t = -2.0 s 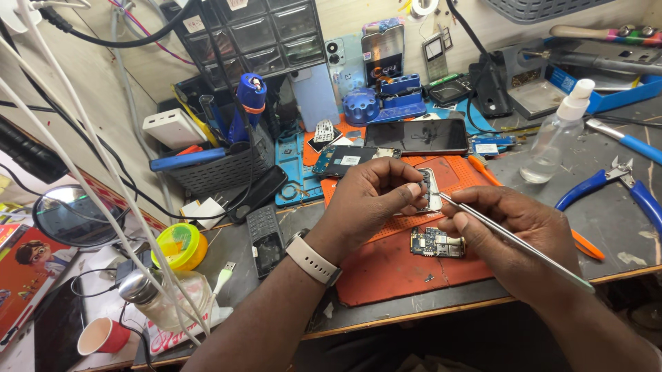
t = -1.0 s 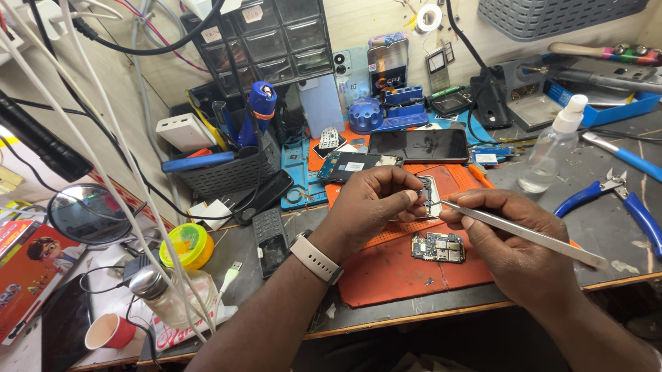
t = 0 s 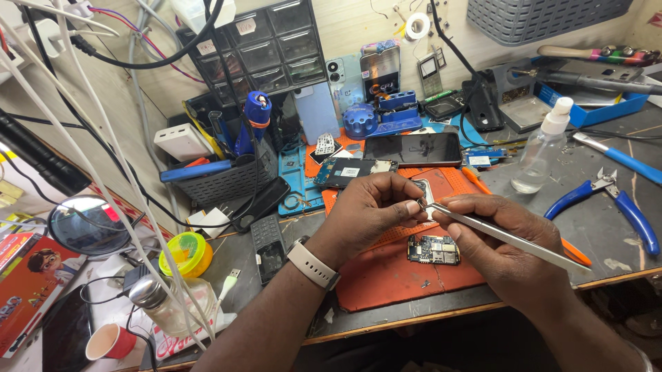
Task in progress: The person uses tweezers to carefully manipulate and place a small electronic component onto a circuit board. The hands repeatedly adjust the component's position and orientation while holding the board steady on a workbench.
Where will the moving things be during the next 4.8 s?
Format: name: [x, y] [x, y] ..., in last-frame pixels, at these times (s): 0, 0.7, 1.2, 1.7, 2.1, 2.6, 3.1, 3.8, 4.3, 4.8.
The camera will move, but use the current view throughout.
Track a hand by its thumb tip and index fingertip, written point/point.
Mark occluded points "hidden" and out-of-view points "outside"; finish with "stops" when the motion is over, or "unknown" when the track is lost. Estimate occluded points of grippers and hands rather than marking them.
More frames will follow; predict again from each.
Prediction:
curved metal tweezers: [509, 238] [510, 238] [512, 240] [517, 235] [531, 228] [535, 220] [547, 213] [535, 213] stops
tiny black electronic component: [422, 204] [424, 207] [423, 206] [423, 205] [425, 209] [429, 213] stops
left hand: [416, 206]/[421, 196] [418, 211]/[421, 201] [417, 208]/[423, 197] [415, 207]/[419, 199] [417, 210]/[419, 200] [422, 215]/[422, 205] stops
right hand: [454, 228]/[454, 205] [456, 227]/[451, 209] [455, 230]/[452, 211] [463, 226]/[460, 206] [471, 227]/[475, 205] [475, 222]/[475, 204] [480, 223]/[481, 201] [468, 223]/[471, 205] stops

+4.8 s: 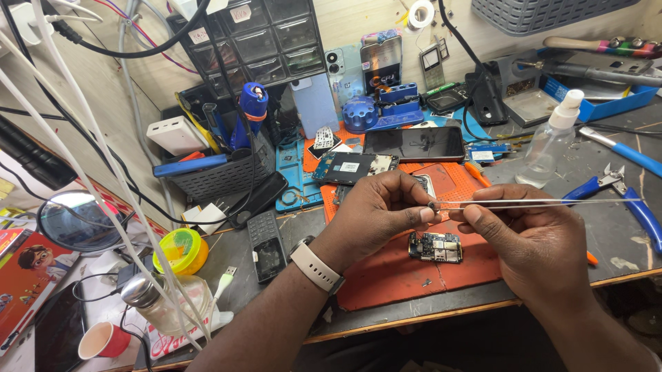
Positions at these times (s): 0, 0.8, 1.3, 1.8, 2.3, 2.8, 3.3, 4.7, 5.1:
curved metal tweezers: [540, 204] [537, 203] [537, 203] [537, 204] [539, 199] [538, 198] [540, 206] [528, 206] [525, 204]
tiny black electronic component: [434, 208] [435, 209] [434, 209] [433, 210] [434, 202] [433, 201] [434, 202] hidden [421, 200]
left hand: [429, 213]/[426, 202] [429, 215]/[429, 206] [427, 215]/[426, 207] [426, 214]/[425, 206] [424, 205]/[427, 200] [427, 207]/[430, 197] [428, 208]/[429, 197] [416, 207]/[410, 205] [410, 201]/[412, 192]

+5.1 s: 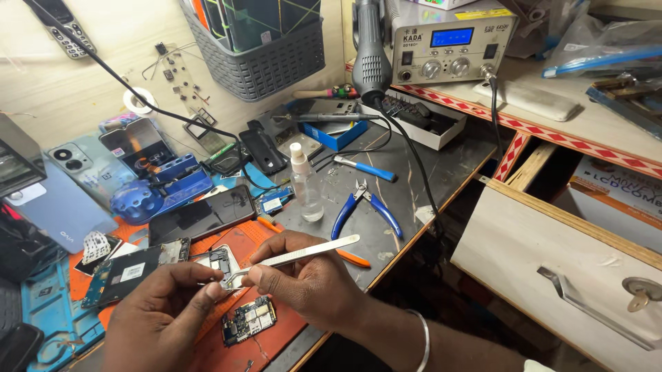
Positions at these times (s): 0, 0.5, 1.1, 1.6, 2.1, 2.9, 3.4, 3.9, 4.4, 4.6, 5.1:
curved metal tweezers: [295, 255] [291, 254] [287, 266] [311, 261] [316, 254] [314, 255] [302, 259] [309, 269] [317, 264] stops
tiny black electronic component: [223, 283] [230, 285] [228, 282] [226, 279] [235, 274] [236, 285] [239, 284] [238, 283] [233, 276] stops
left hand: [212, 290]/[212, 279] [220, 291]/[220, 279] [204, 285]/[207, 281] [222, 287]/[223, 272] [234, 283]/[229, 270] [229, 284]/[230, 270] [234, 284]/[235, 273] [231, 282]/[230, 270] [232, 287]/[226, 271] stops
right hand: [253, 274]/[253, 265] [261, 273]/[261, 257] [252, 282]/[254, 268] [268, 272]/[263, 264] [281, 265]/[274, 252] [282, 272]/[280, 255] [273, 271]/[270, 254] [277, 276]/[268, 269] [285, 268]/[275, 260] stops

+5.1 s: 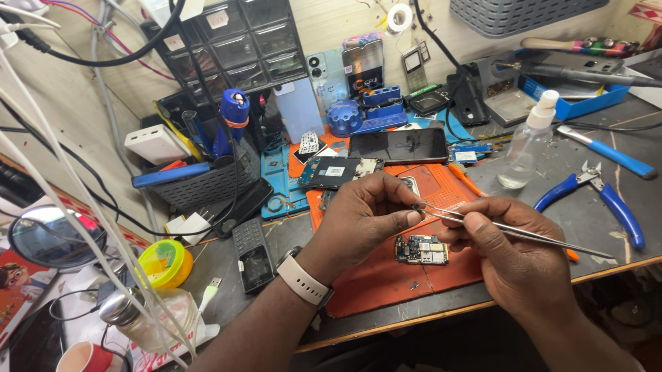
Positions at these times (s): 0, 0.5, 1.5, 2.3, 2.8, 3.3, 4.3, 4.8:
tiny black electronic component: [419, 208] [419, 207] [416, 214] [409, 223] [410, 223] [411, 215] [415, 206] [416, 209]
left hand: [417, 217]/[414, 201] [417, 217]/[415, 202] [414, 222]/[408, 209] [406, 232]/[403, 219] [405, 233]/[402, 220] [406, 218]/[408, 209] [406, 206]/[415, 200] [407, 210]/[417, 202]
right hand: [477, 219]/[463, 211] [475, 222]/[462, 212] [467, 225]/[458, 216] [458, 233]/[450, 222] [459, 234]/[451, 224] [473, 223]/[462, 215] [473, 223]/[462, 209] [476, 228]/[467, 213]

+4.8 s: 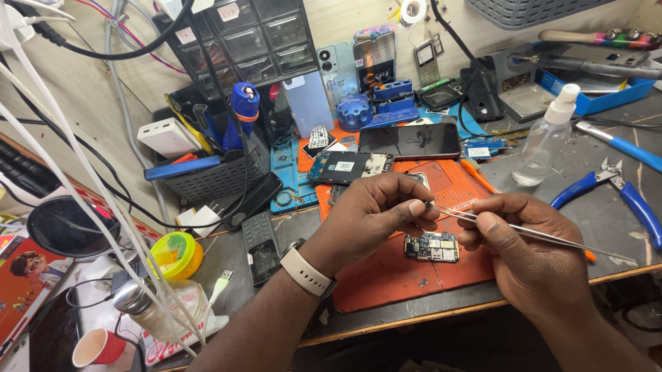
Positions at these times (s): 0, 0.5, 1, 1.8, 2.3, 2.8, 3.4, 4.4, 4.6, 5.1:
curved metal tweezers: [531, 234] [530, 226] [539, 226] [548, 220] [546, 224] [547, 224] [544, 225] [543, 235] [540, 236] [529, 248]
tiny black electronic component: [429, 205] [425, 200] [427, 203] [432, 207] [433, 206] [434, 207] [432, 208] [436, 215] stops
left hand: [420, 206]/[430, 198] [416, 198]/[426, 196] [420, 202]/[428, 198] [423, 208]/[431, 202] [424, 206]/[433, 203] [426, 204]/[435, 201] [423, 204]/[432, 204] [428, 213]/[430, 210] [429, 214]/[431, 211] [429, 218]/[433, 215]
right hand: [491, 225]/[481, 210] [493, 218]/[481, 202] [491, 225]/[484, 203] [500, 221]/[490, 206] [495, 219]/[481, 205] [496, 218]/[481, 206] [493, 220]/[481, 209] [476, 230]/[471, 214] [471, 231]/[467, 214] [466, 237]/[464, 218]

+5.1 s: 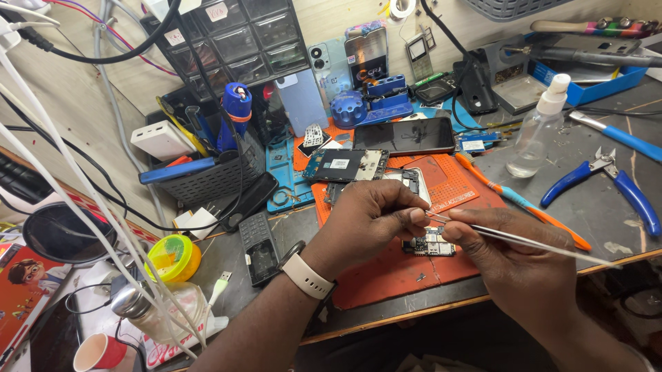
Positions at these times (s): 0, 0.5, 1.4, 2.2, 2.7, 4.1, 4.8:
curved metal tweezers: [522, 241] [507, 267] [491, 287] [507, 280] [513, 267] [522, 267] [502, 276]
tiny black electronic component: [427, 214] [427, 215] [421, 211] [415, 201] [416, 202] [420, 208] [422, 208]
left hand: [422, 213]/[426, 211] [421, 213]/[427, 212] [413, 202]/[420, 207] [406, 194]/[419, 197] [408, 198]/[421, 194] [411, 203]/[424, 201] [413, 206]/[425, 200]
right hand: [459, 232]/[457, 212] [445, 238]/[450, 221] [439, 247]/[441, 227] [452, 240]/[456, 221] [459, 239]/[464, 217] [460, 240]/[458, 226] [450, 245]/[448, 229]

